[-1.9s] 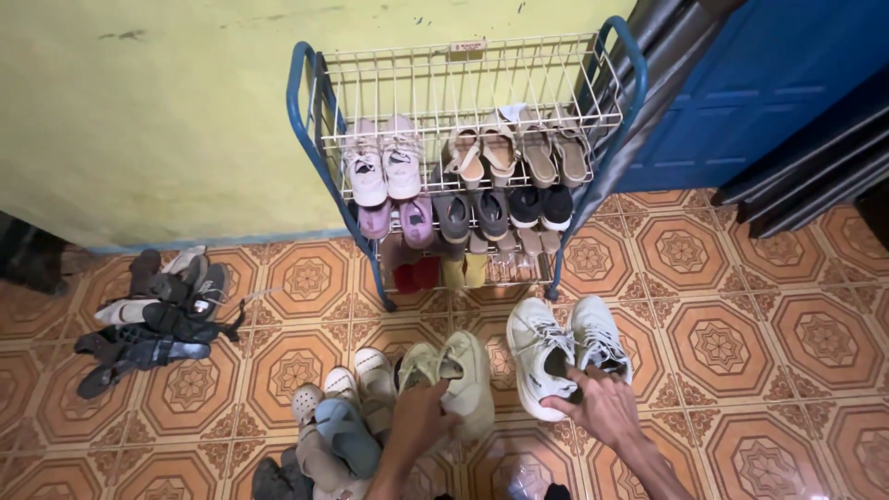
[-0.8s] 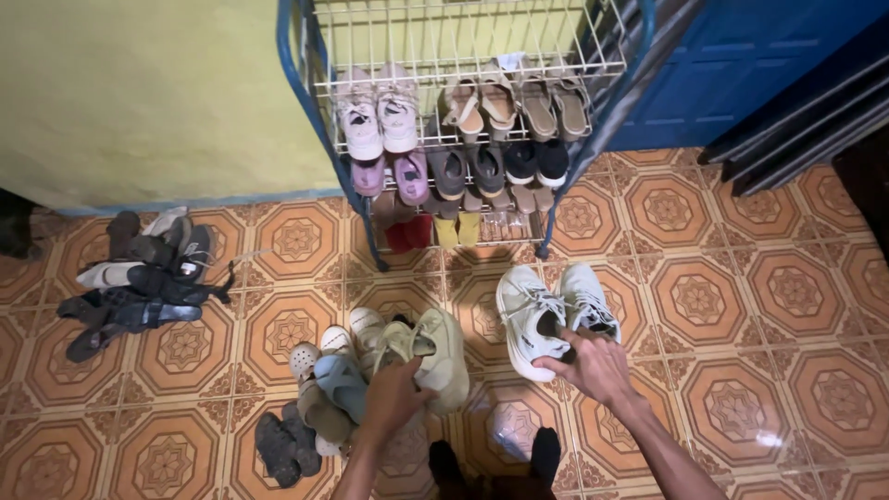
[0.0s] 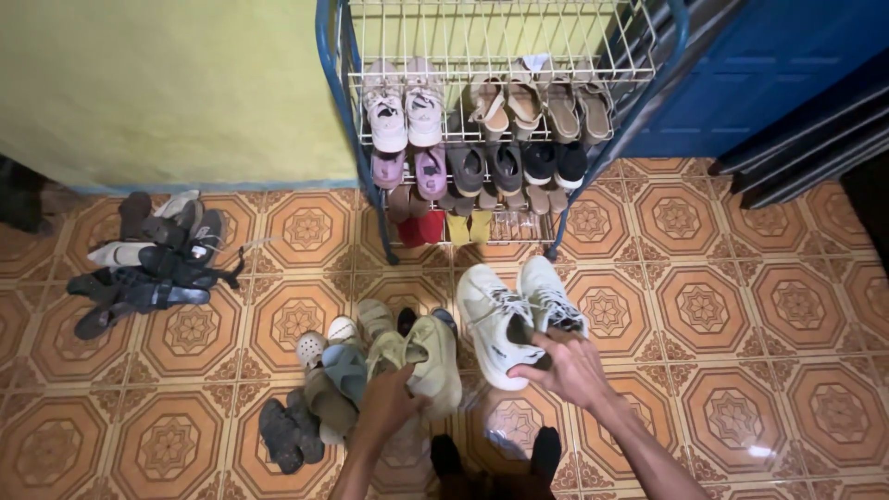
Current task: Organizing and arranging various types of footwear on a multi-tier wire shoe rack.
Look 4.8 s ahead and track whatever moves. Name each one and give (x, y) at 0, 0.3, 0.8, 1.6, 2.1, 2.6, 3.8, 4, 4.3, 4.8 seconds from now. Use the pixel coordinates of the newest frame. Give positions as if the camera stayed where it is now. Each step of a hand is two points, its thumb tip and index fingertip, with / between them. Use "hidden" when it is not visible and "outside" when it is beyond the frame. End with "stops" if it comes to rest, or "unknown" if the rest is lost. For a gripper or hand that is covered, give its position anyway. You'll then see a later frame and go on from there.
pair of white chunky sneakers: (518, 318) (514, 304) (557, 261) (565, 253) (540, 235) (520, 233) (523, 229) stops
pair of cream canvas sneakers: (415, 361) (410, 359) (443, 345) (473, 336) (467, 308) (458, 290) (470, 284) (471, 285) (471, 283) (464, 297)
left hand: (428, 403)/(415, 367) (423, 401)/(410, 362) (454, 383)/(442, 350) (486, 373)/(473, 350) (480, 342)/(470, 319) (471, 313)/(463, 299) (480, 312)/(473, 293) (479, 317)/(473, 298) (480, 311)/(473, 295) (476, 323)/(470, 304)
right hand: (513, 376)/(530, 334) (503, 369)/(524, 329) (537, 330)/(558, 292) (554, 309)/(565, 285) (537, 284)/(544, 267) (520, 269)/(524, 255) (515, 245)/(523, 235) (512, 244)/(521, 233) (507, 256)/(515, 231) (481, 252)/(478, 256)

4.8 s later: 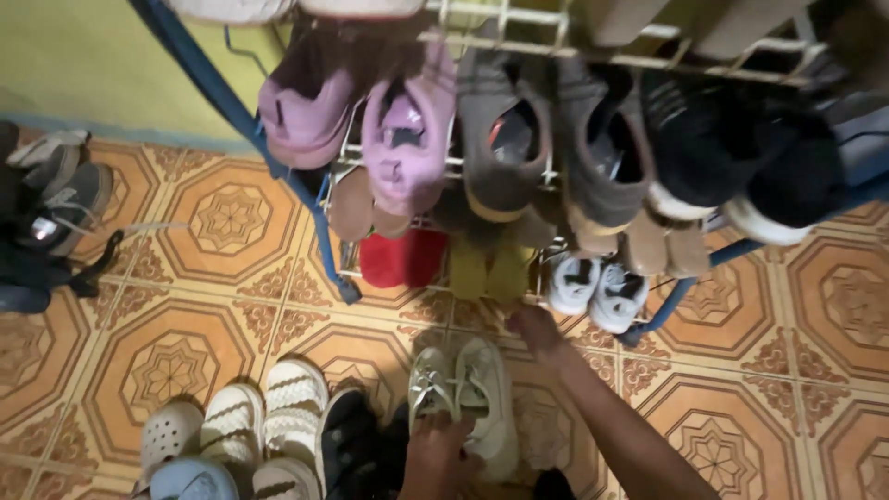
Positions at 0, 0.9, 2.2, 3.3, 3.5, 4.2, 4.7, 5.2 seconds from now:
pair of cream canvas sneakers: (461, 403) (438, 377) (436, 376) (434, 370) (414, 371) (377, 367) (385, 372) (385, 372)
yellow flip-flop: (468, 269) (468, 269) (477, 263) (444, 264) (457, 271) (473, 278) (444, 278) (423, 265)
yellow flip-flop: (510, 272) (506, 274) (518, 267) (476, 265) (490, 272) (518, 277) (482, 282) (477, 268)
left hand: (477, 466)/(471, 422) (473, 454)/(455, 411) (482, 452)/(470, 412) (478, 436)/(465, 404) (459, 435)/(443, 404) (395, 422)/(392, 389) (417, 327)/(423, 330) (402, 295)/(411, 296)
right hand: (508, 309)/(503, 313) (504, 299)/(496, 303) (503, 285)/(504, 289) (470, 297)/(465, 294) (480, 303)/(478, 304) (505, 318)/(506, 315) (472, 314)/(468, 311) (479, 292)/(472, 293)

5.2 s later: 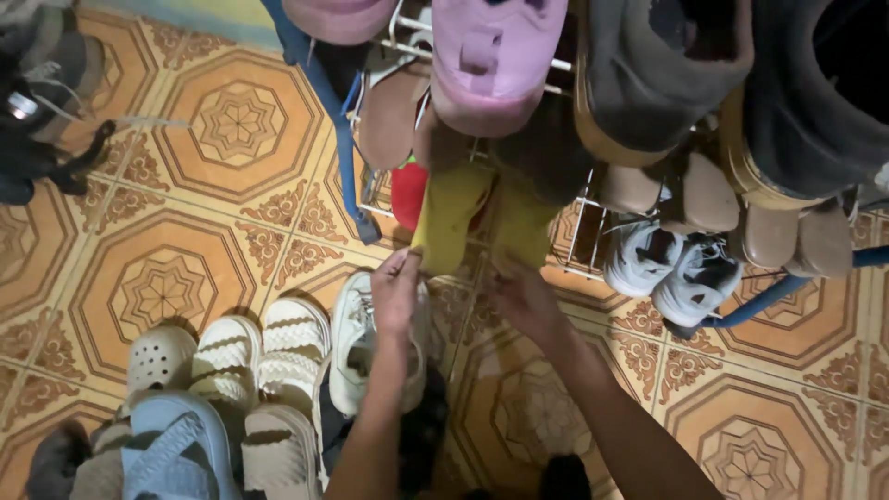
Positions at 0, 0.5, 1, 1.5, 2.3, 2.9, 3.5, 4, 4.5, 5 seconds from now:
yellow flip-flop: (447, 218) (421, 205) (430, 214) (422, 214) (392, 212) (396, 195) (388, 190) (362, 192) stops
yellow flip-flop: (521, 231) (478, 205) (479, 210) (474, 206) (450, 204) (459, 203) (441, 201) (420, 208) stops
left hand: (416, 248)/(426, 251) (399, 233)/(407, 231) (415, 230)/(415, 235) (412, 229)/(412, 214) (382, 219)/(383, 211) (392, 193)/(389, 192) (390, 210)/(372, 211) (405, 266)/(383, 261) (441, 329)/(482, 322) outside
right hand: (508, 254)/(500, 254) (458, 231)/(454, 236) (474, 208)/(482, 193) (466, 207)/(471, 202) (442, 202)/(442, 195) (466, 199)/(463, 197) (453, 196)/(492, 170) (474, 260)/(495, 236) (489, 346)/(485, 295) outside/(595, 488)

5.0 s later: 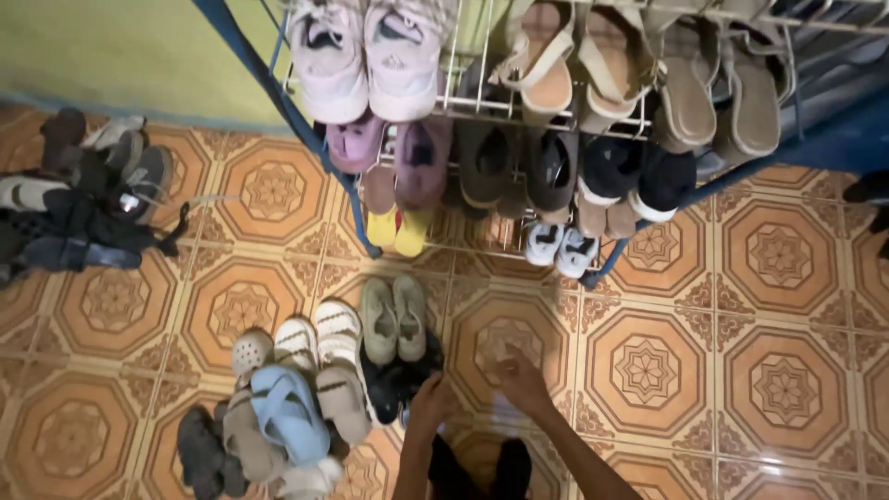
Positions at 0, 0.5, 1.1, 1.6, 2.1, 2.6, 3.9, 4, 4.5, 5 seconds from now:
pair of cream canvas sneakers: (393, 318) (393, 318) (393, 318) (393, 318) (402, 320) (412, 326) (499, 263) stops
left hand: (446, 382)/(446, 377) (428, 424)/(406, 397) (392, 390)/(377, 357) (372, 412)/(354, 379) (405, 389)/(387, 351) (418, 387)/(390, 355) (495, 327)/(483, 293) (494, 319)/(484, 283) (498, 298)/(486, 262) (496, 289)/(484, 255)
right hand: (494, 365)/(505, 342) (462, 380)/(472, 353) (414, 379)/(419, 347) (405, 382)/(396, 342) (404, 376)/(391, 344) (416, 360)/(411, 346) (496, 298)/(495, 274) (498, 295)/(494, 269) (498, 276)/(502, 265) (493, 271)/(503, 257)

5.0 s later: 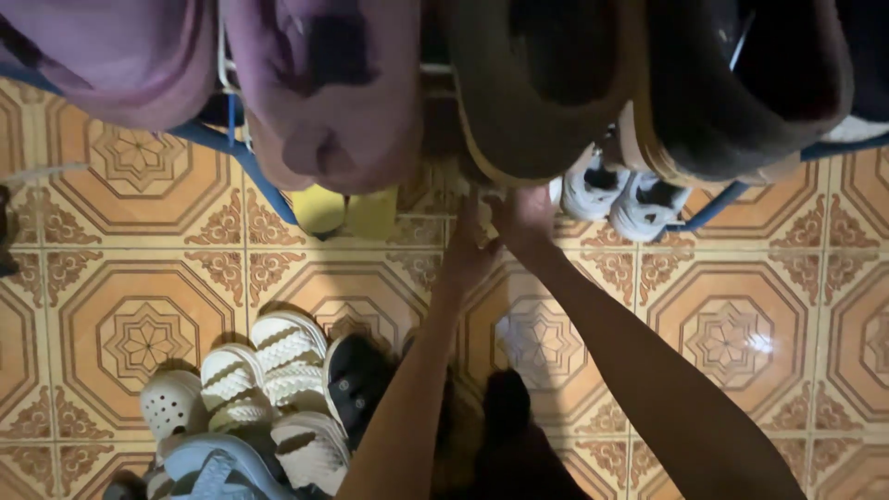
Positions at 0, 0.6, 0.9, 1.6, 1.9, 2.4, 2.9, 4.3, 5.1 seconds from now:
pair of cream canvas sneakers: (511, 187) (507, 183) (521, 148) stops
black strap sandal: (358, 386) (358, 386) (358, 386) (358, 386) (358, 386) (362, 374) (371, 374) outside (390, 482)
black strap sandal: (417, 392) (417, 392) (417, 392) (417, 392) (417, 392) (429, 386) (432, 405) outside outside
left hand: (500, 236)/(473, 178) (489, 236)/(464, 178) (441, 269)/(411, 213) (407, 431)/(404, 435) (405, 402)/(389, 404) (388, 418)/(359, 430) (385, 412)/(358, 410) outside outside
right hand: (490, 201)/(504, 174) (491, 204)/(501, 177) (523, 223)/(512, 179) (457, 399)/(484, 382) (457, 402)/(463, 392) (428, 412)/(438, 385) (439, 415)/(439, 396) outside outside

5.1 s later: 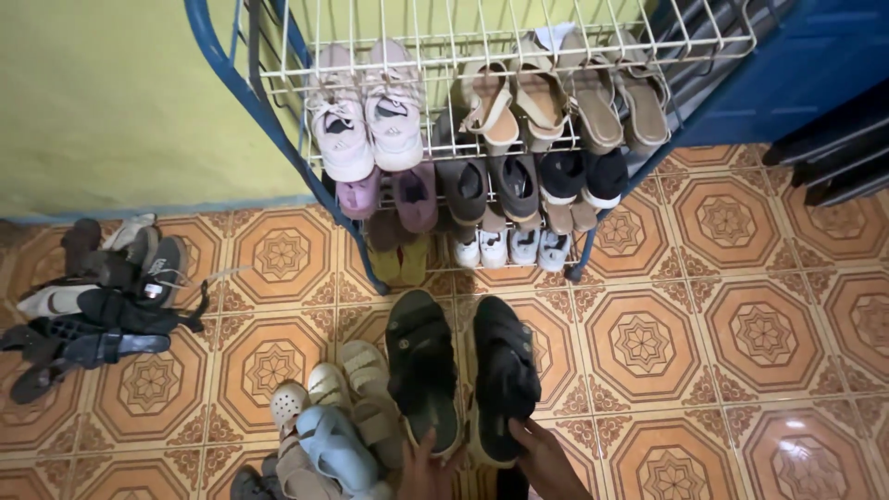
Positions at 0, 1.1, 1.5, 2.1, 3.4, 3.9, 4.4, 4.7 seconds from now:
black strap sandal: (422, 372) (458, 374) (462, 370) (469, 363) (452, 355) (456, 347) (461, 338) (475, 319)
black strap sandal: (504, 378) (516, 383) (532, 385) (527, 374) (503, 348) (508, 340) (514, 330) (525, 311)
left hand: (426, 439)/(417, 429) (463, 466)/(454, 446) unknown
right hand: (517, 421)/(504, 415) (509, 433)/(501, 416) (514, 435)/(511, 417) (505, 437)/(510, 410) (546, 313)/(543, 323) (575, 155)/(599, 125) (528, 153)/(548, 104) (534, 151)/(550, 120)

